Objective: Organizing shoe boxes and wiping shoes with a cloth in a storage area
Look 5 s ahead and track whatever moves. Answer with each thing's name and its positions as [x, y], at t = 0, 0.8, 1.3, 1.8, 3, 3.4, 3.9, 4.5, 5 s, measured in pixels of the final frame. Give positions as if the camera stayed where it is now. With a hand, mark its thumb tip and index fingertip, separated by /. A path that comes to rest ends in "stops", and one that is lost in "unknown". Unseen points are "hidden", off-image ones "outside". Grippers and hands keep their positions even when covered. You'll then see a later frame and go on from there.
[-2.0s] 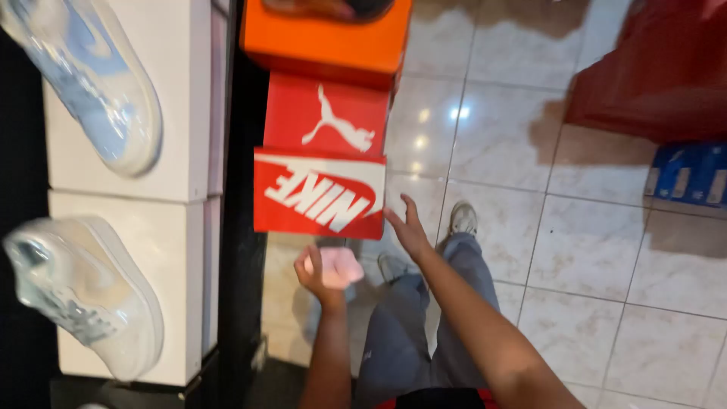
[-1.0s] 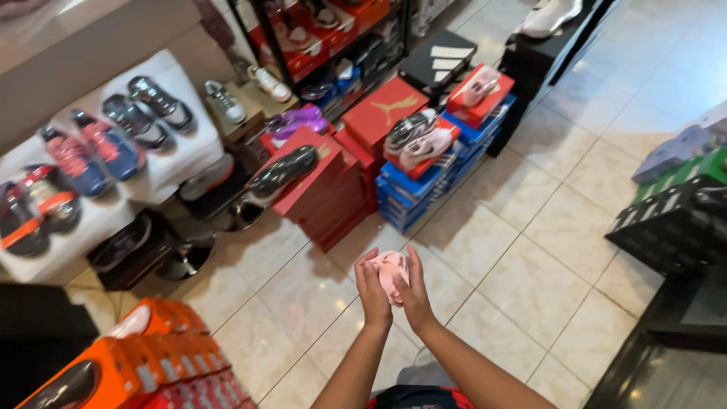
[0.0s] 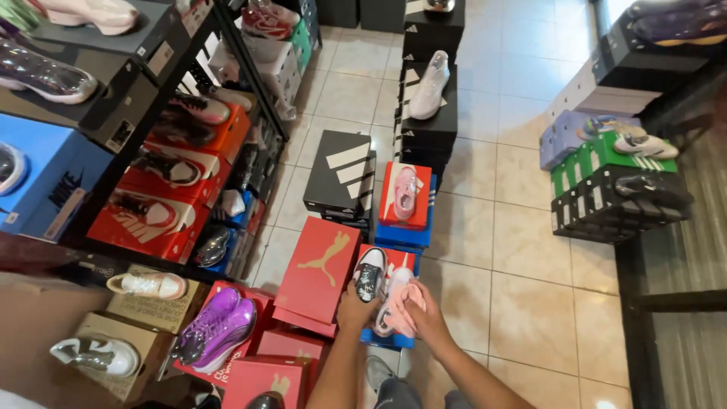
pink cloth: [402, 308] [509, 265] [512, 229] [513, 255] [507, 339] [584, 284] [555, 272] [594, 270] [556, 317]
black and white Nike sneaker: [369, 275] [494, 259] [561, 338] [540, 314] [578, 315] [528, 302] [527, 311] [516, 305] [487, 326]
left hand: [379, 300]/[352, 279] [481, 305]/[441, 282] [515, 333]/[479, 303] [504, 359]/[475, 301] [468, 286]/[449, 255] [427, 290]/[439, 266] [437, 287]/[435, 268] [490, 314]/[455, 294] [406, 332]/[408, 291]
right hand: [407, 300]/[408, 283] [497, 320]/[487, 286] [504, 290]/[484, 279] [516, 254]/[505, 239] [580, 263]/[526, 274] [585, 284]/[554, 275] [569, 283]/[508, 259] [547, 347]/[554, 308] [553, 342]/[563, 346]

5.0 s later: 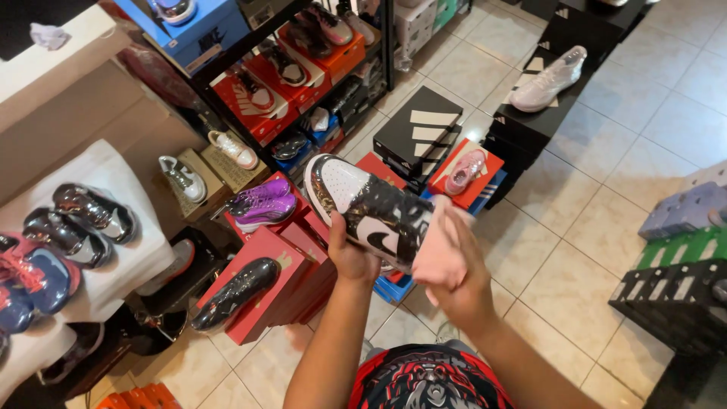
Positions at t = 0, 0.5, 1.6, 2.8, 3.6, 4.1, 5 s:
pink cloth: [440, 248] [359, 277] [372, 294] outside outside outside outside
black and white Nike sneaker: [373, 214] [428, 246] [328, 395] outside outside outside outside
left hand: [332, 213]/[353, 190] [407, 211]/[395, 200] outside outside outside outside outside
right hand: [429, 269]/[428, 266] [472, 234]/[446, 238] [313, 285]/[315, 304] outside outside outside outside

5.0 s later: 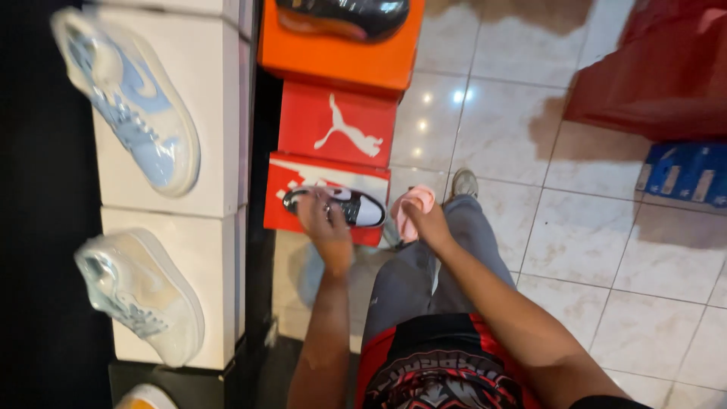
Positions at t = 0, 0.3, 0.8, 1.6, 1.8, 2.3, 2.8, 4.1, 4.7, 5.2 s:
pink cloth: [413, 209] [497, 216] [674, 281] outside outside outside outside outside outside outside
black and white Nike sneaker: [335, 207] [363, 221] [363, 221] hidden hidden hidden hidden hidden hidden hidden
left hand: [340, 202]/[331, 192] [490, 213]/[484, 189] [681, 256]/[687, 250] outside outside outside outside outside outside outside
right hand: [402, 198]/[406, 194] [493, 209]/[486, 198] [685, 287]/[678, 261] outside outside outside outside outside outside outside

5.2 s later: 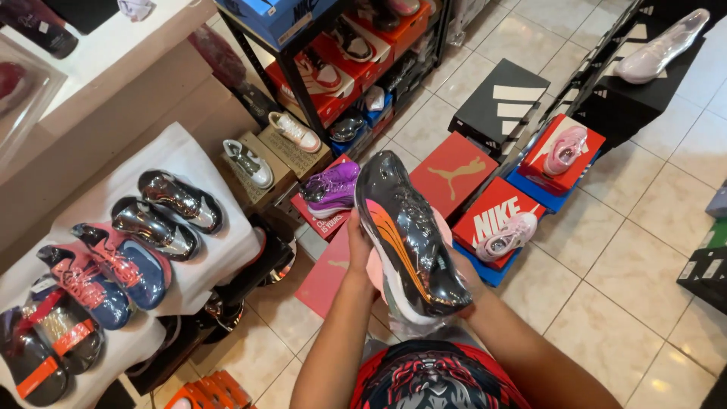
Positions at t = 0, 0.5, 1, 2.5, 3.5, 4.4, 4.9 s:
pink cloth: [381, 267] [454, 231] [408, 213] [445, 231] [461, 242] [404, 245] [452, 251]
black Puma shoe with orange stripe: [409, 241] [379, 202] [399, 250] [368, 202] [416, 236] [351, 236] [424, 184]
left hand: [347, 208]/[373, 214] [373, 221]/[318, 186] [348, 231]/[370, 224] [332, 229]/[332, 189] [369, 208]/[357, 182] [329, 235]/[331, 218] [435, 201]/[413, 163]
right hand: [466, 231]/[438, 229] [434, 299]/[431, 244] [409, 225]/[389, 198] [428, 264]/[444, 220] [436, 227]/[425, 214] [405, 287]/[394, 253] [455, 229]/[449, 202]

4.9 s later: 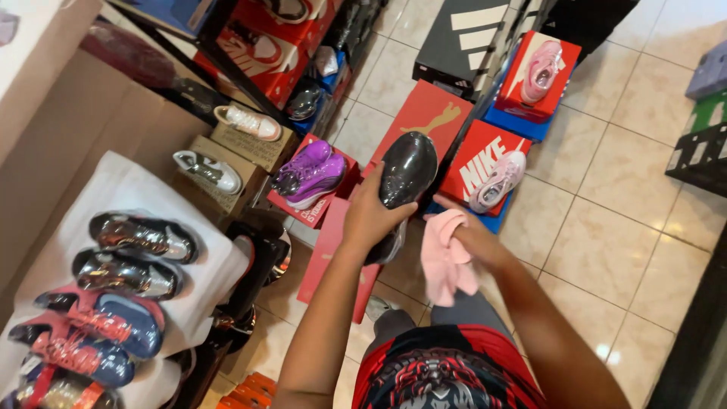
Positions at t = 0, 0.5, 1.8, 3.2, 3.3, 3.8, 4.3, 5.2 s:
pink cloth: [446, 256] [424, 181] [320, 219] [323, 178] [322, 184] [325, 171] [389, 204] [292, 294]
black Puma shoe with orange stripe: [399, 191] [413, 128] [406, 114] stops
red Puma shoebox with gold logo: [338, 261] [338, 261] [336, 233] [337, 232] [338, 235] [338, 235] [330, 229] [329, 226]
left hand: [416, 207]/[384, 164] [425, 146]/[406, 116] [296, 263]/[285, 269] [292, 256]/[282, 261] [291, 257]/[283, 261] [292, 254]/[284, 258] [290, 251]/[282, 256] [295, 294]/[289, 292]
right hand: [445, 232]/[433, 198] [432, 157]/[431, 159] [318, 257]/[308, 219] [326, 195]/[313, 174] [320, 197]/[313, 177] [321, 199]/[320, 171] [386, 200]/[394, 202] [334, 254]/[318, 227]

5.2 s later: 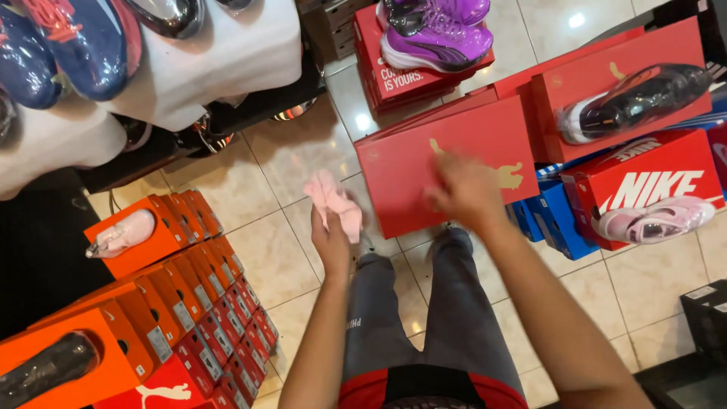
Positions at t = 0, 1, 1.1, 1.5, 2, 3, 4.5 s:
pink cloth: [334, 204] [362, 239] [361, 238] [340, 236] [485, 273] [460, 289] [536, 236]
red Puma shoebox with gold logo: [448, 166] [426, 162] [423, 155] [453, 173] [463, 188] [463, 190] [431, 215]
left hand: [341, 210]/[329, 198] [357, 223]/[345, 225] [357, 223]/[344, 225] [334, 246]/[337, 239] [464, 285]/[459, 256] [400, 269]/[392, 253] [365, 266]/[343, 253]
right hand: [425, 200]/[436, 158] [423, 140]/[418, 103] [421, 139]/[415, 105] [503, 250]/[508, 211] [492, 281]/[484, 234] [474, 283]/[467, 278] [506, 218]/[516, 222]

